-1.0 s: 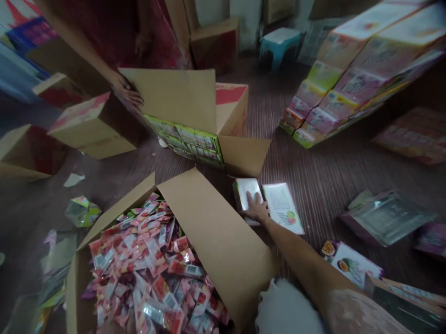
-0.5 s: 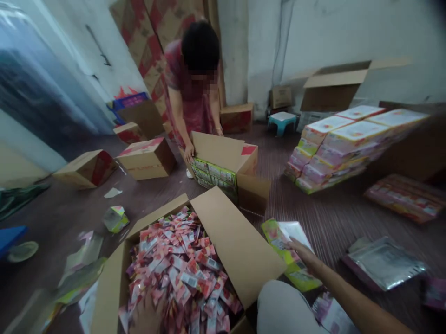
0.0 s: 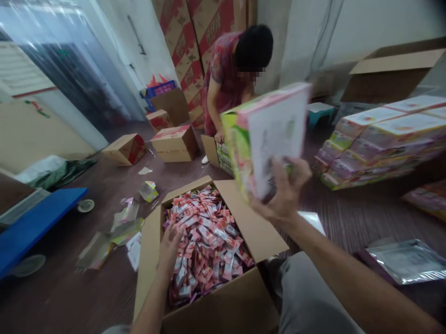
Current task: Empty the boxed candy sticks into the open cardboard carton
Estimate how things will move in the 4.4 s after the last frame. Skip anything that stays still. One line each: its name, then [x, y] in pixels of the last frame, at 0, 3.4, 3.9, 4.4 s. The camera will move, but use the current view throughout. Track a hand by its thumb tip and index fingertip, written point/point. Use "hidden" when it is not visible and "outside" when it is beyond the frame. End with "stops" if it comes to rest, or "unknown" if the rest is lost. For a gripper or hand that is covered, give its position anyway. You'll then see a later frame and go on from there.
green and pink candy box: [268, 141] [189, 213] [188, 216] [180, 206]
left hand: [179, 226]/[175, 218] [177, 219]/[184, 215] [148, 215]/[163, 210] [141, 207]/[157, 199]
right hand: [244, 197]/[261, 160] [196, 226]/[206, 200] [205, 219]/[214, 194] [203, 201]/[210, 180]

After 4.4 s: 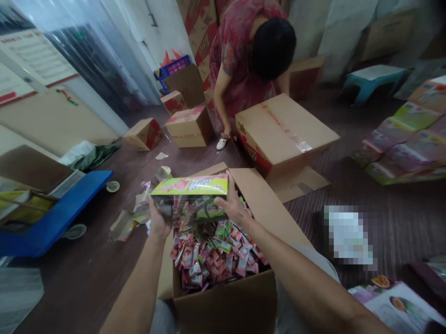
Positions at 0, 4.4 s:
left hand: [151, 195]/[167, 186] [230, 235]/[228, 226]

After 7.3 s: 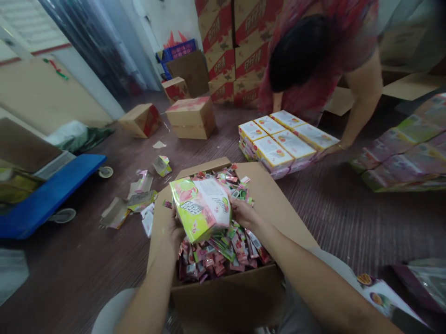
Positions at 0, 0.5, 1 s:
green and pink candy box: [201, 207] [203, 207] [203, 198]
right hand: [224, 193]/[226, 199] [226, 192]/[229, 196] [220, 214]/[230, 181]

